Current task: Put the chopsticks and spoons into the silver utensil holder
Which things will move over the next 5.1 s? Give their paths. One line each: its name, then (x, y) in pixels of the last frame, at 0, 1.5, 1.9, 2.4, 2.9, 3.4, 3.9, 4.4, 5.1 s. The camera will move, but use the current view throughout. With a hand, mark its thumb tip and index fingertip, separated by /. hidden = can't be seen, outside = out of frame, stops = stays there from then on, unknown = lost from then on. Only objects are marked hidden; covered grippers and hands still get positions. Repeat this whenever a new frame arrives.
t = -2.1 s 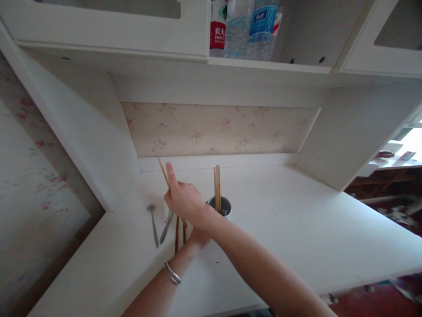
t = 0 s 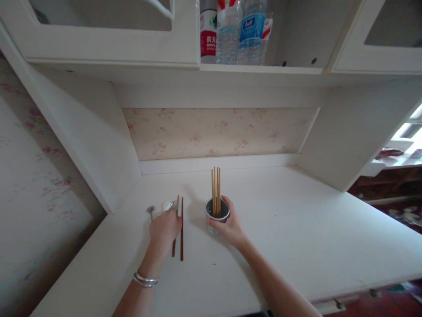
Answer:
brown wooden chopstick: (175, 225) (184, 177) (203, 176) (207, 183) (212, 191) (213, 192) (214, 191) hidden hidden
brown wooden chopstick: (182, 228) (182, 228) (182, 228) (182, 228) (182, 228) (182, 228) (182, 228) (182, 228) (180, 206)
left hand: (177, 216)/(176, 219) (195, 186)/(199, 183) (205, 184)/(205, 182) (208, 187)/(208, 188) (211, 194)/(212, 192) (210, 191)/(212, 193) (212, 194)/(214, 197) (226, 220)/(210, 196) (226, 220)/(217, 206)

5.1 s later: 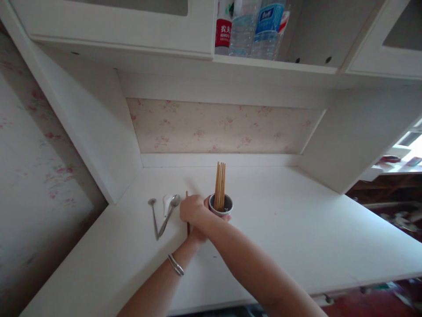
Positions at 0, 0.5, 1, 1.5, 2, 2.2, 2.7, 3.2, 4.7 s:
brown wooden chopstick: (190, 200) (184, 192) (233, 160) (226, 187) (226, 188) (226, 188) hidden hidden hidden
small round metal spoon: (154, 217) (154, 217) (154, 217) (154, 217) (154, 217) (154, 217) (156, 217) (147, 213) (216, 190)

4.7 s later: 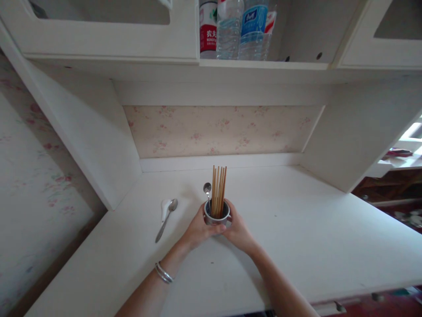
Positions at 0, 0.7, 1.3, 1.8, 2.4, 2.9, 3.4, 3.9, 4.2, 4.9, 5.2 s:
large oval metal spoon: (166, 219) (165, 222) (189, 206) (213, 189) (228, 200) stops
white ceramic soup spoon: (165, 208) (165, 208) (165, 208) (165, 208) (165, 208) (165, 208) (166, 205) (175, 191) (196, 186) (218, 198) (220, 204)
right hand: (215, 226)/(221, 199) (170, 213)/(173, 215) unknown

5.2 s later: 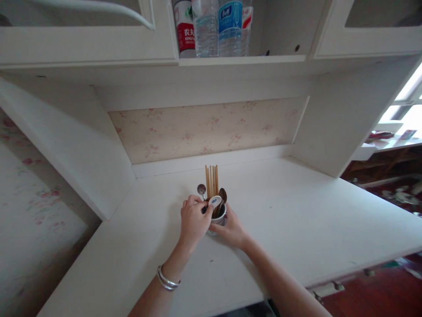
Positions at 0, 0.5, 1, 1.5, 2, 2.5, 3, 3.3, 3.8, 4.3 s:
silver perforated utensil holder: (218, 219) (219, 213) (262, 184) stops
small round metal spoon: (202, 190) (209, 185) (257, 163) stops
large oval metal spoon: (223, 196) (228, 192) (273, 170) stops
white ceramic soup spoon: (215, 203) (220, 200) (262, 173) stops
bunch of wooden chopsticks: (212, 182) (218, 178) (266, 160) stops
left hand: (211, 204)/(210, 205) (203, 206)/(200, 199) (216, 226)/(218, 220) (214, 225)/(217, 226) (210, 222)/(213, 221) (199, 224)/(205, 221) stops
right hand: (208, 224)/(213, 206) (216, 213)/(221, 199) (257, 180)/(262, 174) (258, 184)/(267, 175) (239, 194)/(242, 190) (198, 218)/(199, 225) (200, 219)/(201, 227) stops

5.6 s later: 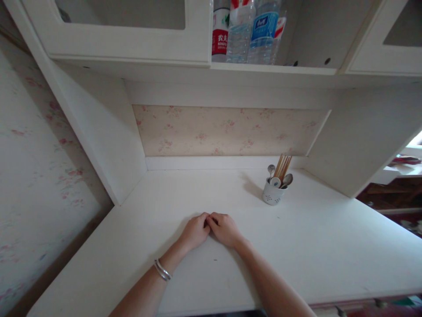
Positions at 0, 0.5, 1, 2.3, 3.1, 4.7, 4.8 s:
right hand: (208, 218)/(208, 226) (208, 218)/(207, 225) (209, 218)/(208, 226) (208, 218)/(208, 226) (209, 218)/(208, 226) (212, 215)/(210, 223) (223, 207)/(221, 213)

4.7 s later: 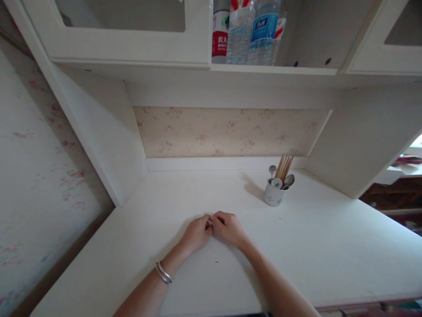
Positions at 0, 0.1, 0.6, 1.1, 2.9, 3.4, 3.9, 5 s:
silver perforated utensil holder: (275, 194) (275, 194) (275, 194) (248, 200) (223, 233) (222, 235) (215, 201) (193, 170)
small round metal spoon: (272, 172) (272, 172) (272, 172) (236, 178) hidden hidden hidden hidden
large oval metal spoon: (289, 181) (289, 181) (289, 181) (253, 179) hidden hidden hidden hidden
white ceramic soup spoon: (277, 183) (277, 183) (277, 183) (246, 186) hidden (169, 181) (169, 181) hidden
bunch of wooden chopsticks: (284, 169) (284, 169) (284, 169) (242, 171) hidden (170, 187) (170, 187) (171, 181)
left hand: (210, 226)/(214, 223) (211, 225)/(214, 222) (213, 224)/(215, 220) (212, 208)/(210, 200) unknown
right hand: (213, 216)/(211, 224) (224, 208)/(222, 214) (268, 193)/(295, 188) (244, 199)/(247, 192) (223, 218)/(215, 233) (222, 221)/(213, 231) (214, 198)/(214, 194) (197, 183)/(204, 176)

